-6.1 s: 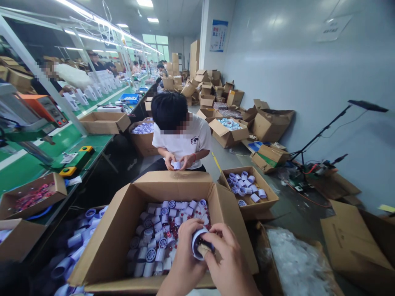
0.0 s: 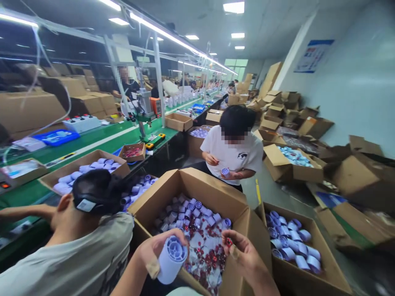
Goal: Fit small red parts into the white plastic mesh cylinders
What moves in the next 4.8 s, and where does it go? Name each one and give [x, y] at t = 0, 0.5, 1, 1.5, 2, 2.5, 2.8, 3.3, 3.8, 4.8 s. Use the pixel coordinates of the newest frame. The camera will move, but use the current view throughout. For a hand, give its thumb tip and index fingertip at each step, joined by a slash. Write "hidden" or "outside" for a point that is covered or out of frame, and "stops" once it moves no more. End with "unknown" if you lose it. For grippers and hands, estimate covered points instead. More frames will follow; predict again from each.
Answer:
white plastic mesh cylinder: [172, 258] [187, 232] [189, 218] [196, 224] [201, 224] [208, 229] [212, 231] [214, 235] [215, 238] [217, 235]
small red wired part: [228, 243] [233, 257] [227, 254] [220, 252] [217, 247] [223, 239] [218, 239] [215, 240] hidden hidden
left hand: [154, 275]/[180, 245] [185, 247]/[193, 221] [185, 212]/[192, 207] [192, 211]/[199, 213] [197, 209]/[202, 213] [207, 213]/[208, 212] [210, 216]/[214, 217] [216, 218]/[219, 229] [219, 224]/[218, 229] [213, 225]/[217, 225]
right hand: [230, 249]/[223, 236] [231, 266]/[225, 252] unknown

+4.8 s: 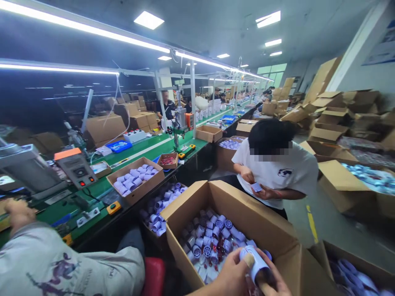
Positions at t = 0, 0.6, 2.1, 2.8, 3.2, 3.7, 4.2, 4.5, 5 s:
white plastic mesh cylinder: hidden hidden hidden [208, 254] [210, 259] [213, 252] [228, 286] [234, 293] [234, 282]
left hand: [251, 251]/[254, 252] [255, 243]/[255, 253] [243, 290]/[238, 292] [211, 256]/[208, 255] [212, 259]/[209, 258] [215, 259]/[214, 256] [236, 282]/[236, 286] [242, 287]/[241, 294] [244, 282]/[240, 283]

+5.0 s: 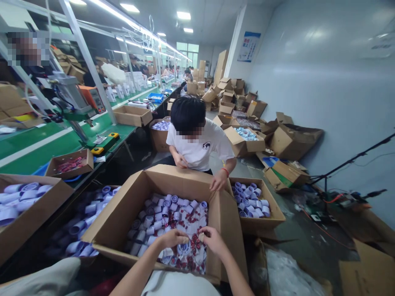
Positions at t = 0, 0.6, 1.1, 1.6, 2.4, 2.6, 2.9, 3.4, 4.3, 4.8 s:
white plastic mesh cylinder: [183, 247] [185, 229] [189, 222] [187, 215] [189, 220] [182, 211] [178, 207] [180, 210] [189, 215] [194, 223]
small red wired part: [201, 236] [206, 227] [206, 227] [206, 220] [213, 217] [213, 222] [200, 220] [200, 228] [196, 223] [197, 225]
left hand: [190, 241]/[188, 243] [187, 221]/[189, 226] [189, 212]/[196, 212] [184, 206]/[189, 208] [189, 214]/[191, 213] [177, 204]/[186, 211] [169, 203]/[186, 202] [174, 204]/[186, 212] [185, 207]/[194, 219] [192, 211]/[198, 221]
right hand: [199, 237]/[199, 233] [205, 226]/[205, 226] [202, 229]/[201, 225] [209, 217]/[206, 214] [220, 214]/[215, 211] [219, 218]/[214, 216] [202, 217]/[199, 217] [195, 231]/[193, 226] [197, 227]/[191, 217] [203, 228]/[196, 225]

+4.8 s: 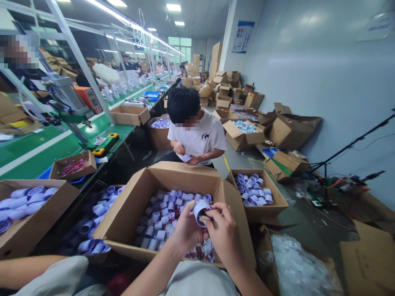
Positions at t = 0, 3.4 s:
left hand: [198, 202]/[205, 210] [177, 227]/[176, 231]
right hand: [211, 217]/[203, 215] [212, 223]/[209, 225]

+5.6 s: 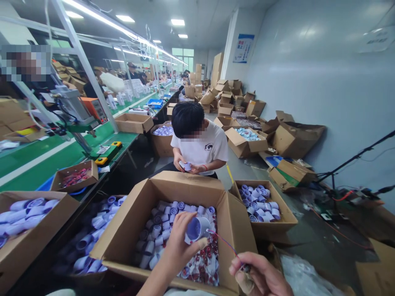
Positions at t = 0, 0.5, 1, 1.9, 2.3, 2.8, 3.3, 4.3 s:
white plastic mesh cylinder: [197, 229] [195, 235] [202, 233] [214, 254] [211, 258] [208, 265] hidden hidden
left hand: [204, 241]/[197, 215] [204, 233]/[196, 219] [201, 238]/[197, 219] [218, 250]/[216, 238] [214, 257]/[221, 246] [207, 267]/[214, 255] unknown

